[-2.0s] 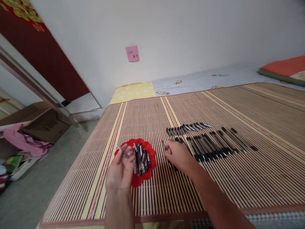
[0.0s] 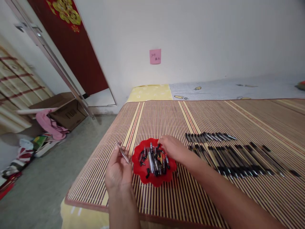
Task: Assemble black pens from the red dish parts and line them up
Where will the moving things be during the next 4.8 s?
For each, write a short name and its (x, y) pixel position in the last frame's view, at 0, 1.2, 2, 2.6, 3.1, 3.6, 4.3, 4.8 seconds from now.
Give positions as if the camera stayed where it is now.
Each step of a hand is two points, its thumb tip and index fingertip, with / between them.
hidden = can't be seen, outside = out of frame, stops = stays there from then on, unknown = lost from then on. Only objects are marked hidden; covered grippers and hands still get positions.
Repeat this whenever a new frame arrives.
clear pen barrel: (123, 153) (177, 154) (176, 153) (180, 155) (182, 157) (187, 168) (183, 167) (182, 166)
small black pen end piece: hidden (183, 144) (188, 144) (190, 146) (190, 148) (193, 146) (192, 146) (194, 143)
left hand: (118, 148)/(120, 143) (180, 157)/(180, 153) (178, 156)/(178, 149) (182, 158)/(184, 154) (184, 160)/(186, 155) (192, 159)/(197, 160) (188, 156)/(193, 157) (186, 154)/(188, 153)
right hand: (165, 145)/(160, 149) (185, 143)/(180, 139) (190, 146)/(185, 142) (192, 148)/(188, 144) (192, 147)/(189, 144) (193, 145)/(187, 142) (193, 144)/(189, 140) (195, 139)/(191, 137)

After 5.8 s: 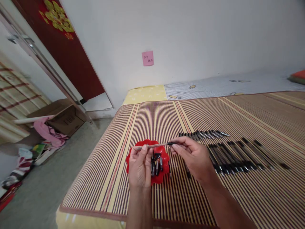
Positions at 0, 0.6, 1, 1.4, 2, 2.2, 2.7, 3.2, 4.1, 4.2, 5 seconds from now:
clear pen barrel: (152, 146) (154, 148) (164, 149) (187, 156) (180, 162) (177, 162) (171, 164) (169, 158) stops
small black pen end piece: (171, 144) (170, 147) (175, 142) (185, 141) (178, 152) (173, 150) stops
left hand: (146, 145)/(140, 149) (155, 147)/(147, 150) (164, 151)/(160, 154) (142, 144)/(142, 144) (141, 145)/(142, 145) (138, 145)/(140, 145) (135, 145)/(135, 146) (117, 150)/(118, 150) (112, 153)/(113, 153) stops
right hand: (173, 144)/(171, 141) (172, 149)/(169, 146) (175, 143)/(174, 140) (185, 143)/(186, 139) (179, 148)/(180, 147) (182, 149)/(179, 148) (170, 160)/(166, 157) (179, 155)/(175, 155) (152, 158)/(148, 163) (154, 157)/(150, 162) (146, 162)/(149, 157)

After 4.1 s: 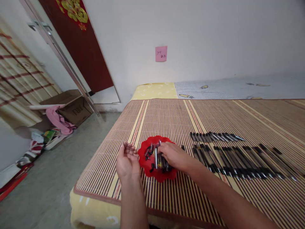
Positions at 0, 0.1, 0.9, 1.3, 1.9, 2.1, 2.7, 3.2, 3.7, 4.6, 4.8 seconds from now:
clear pen with black grip: hidden hidden hidden (159, 155) (159, 146) (158, 145) (154, 146) (164, 143) (168, 142) (167, 142) (163, 142)
left hand: (124, 144)/(126, 144) (125, 144)/(126, 144) (126, 145)/(128, 144) (131, 142)/(132, 142) (159, 143)/(157, 144) (161, 144)/(157, 145) (153, 140)/(149, 142) (161, 141)/(157, 141) (165, 141)/(161, 138) (167, 142)/(163, 138) (162, 139)/(164, 138)
right hand: (163, 153)/(159, 158) (165, 153)/(160, 157) (156, 156)/(159, 152) (162, 155)/(164, 158) (160, 149)/(161, 151) (159, 150)/(159, 152) (164, 157)/(162, 157) (176, 148)/(174, 146) (183, 144)/(181, 141) (184, 142)/(180, 141) (176, 151)/(172, 152)

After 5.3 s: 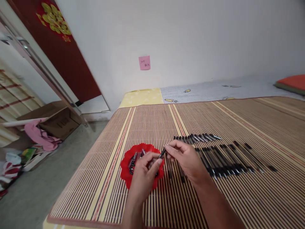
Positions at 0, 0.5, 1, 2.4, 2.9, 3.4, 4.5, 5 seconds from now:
clear pen with black grip: (158, 160) (158, 158) (143, 154) (130, 154) (125, 155) (133, 151) (139, 152) (152, 150)
thin black ink refill: hidden hidden hidden (153, 154) (167, 141) (151, 151) (158, 152) (169, 145)
left hand: (161, 158)/(165, 156) (162, 159)/(157, 152) (153, 152)/(151, 147) (138, 148)/(137, 154) (134, 149)/(131, 155) (143, 150)/(141, 149) (147, 151)/(146, 149) (158, 151)/(157, 146)
right hand: (165, 146)/(167, 152) (171, 144)/(170, 146) (161, 148)/(161, 153) (161, 153)/(160, 155) (179, 143)/(179, 143) (164, 152)/(164, 154) (172, 153)/(171, 153) (176, 153)/(176, 155)

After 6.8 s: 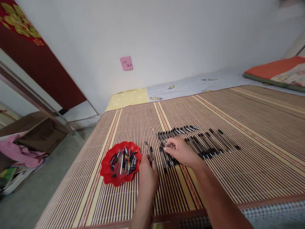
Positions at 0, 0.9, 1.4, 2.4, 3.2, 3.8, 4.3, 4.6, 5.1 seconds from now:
clear pen with black grip: (149, 155) (150, 156) (153, 158) (157, 159) (154, 159) (139, 160) stops
left hand: (154, 162)/(153, 160) (155, 161)/(153, 149) (151, 163)/(148, 150) (155, 164)/(159, 153) (152, 160)/(158, 155) (172, 179)/(156, 194) (66, 176)/(67, 183) (67, 176)/(66, 179) (70, 174)/(68, 179)
right hand: (166, 148)/(167, 150) (159, 163)/(161, 166) (160, 163)/(158, 166) (163, 161)/(158, 162) (164, 153)/(161, 153) (164, 142)/(170, 149) (155, 150)/(156, 153) (130, 162)/(126, 166) (121, 163)/(124, 164)

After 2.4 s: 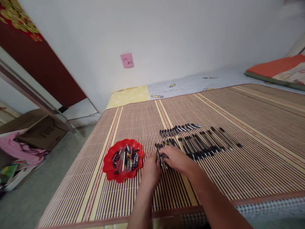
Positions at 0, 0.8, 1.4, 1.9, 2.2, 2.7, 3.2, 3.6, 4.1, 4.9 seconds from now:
clear pen with black grip: (159, 156) (156, 156) (142, 157) stops
slim clear pen part: hidden hidden hidden hidden hidden hidden hidden (122, 151) (127, 146) hidden
left hand: (157, 161)/(161, 150) (154, 157)/(160, 152) (176, 175)/(161, 189) (69, 173)/(71, 179) (69, 172)/(70, 175) (73, 170)/(71, 175) (78, 167)/(75, 173) (81, 166)/(77, 172) stops
right hand: (164, 158)/(160, 159) (166, 150)/(163, 150) (166, 139)/(172, 146) (157, 147)/(158, 150) (133, 159)/(128, 163) (123, 160)/(126, 161) (124, 161)/(126, 161) (125, 151)/(123, 152) (125, 146)/(127, 144) (123, 155)/(127, 151)

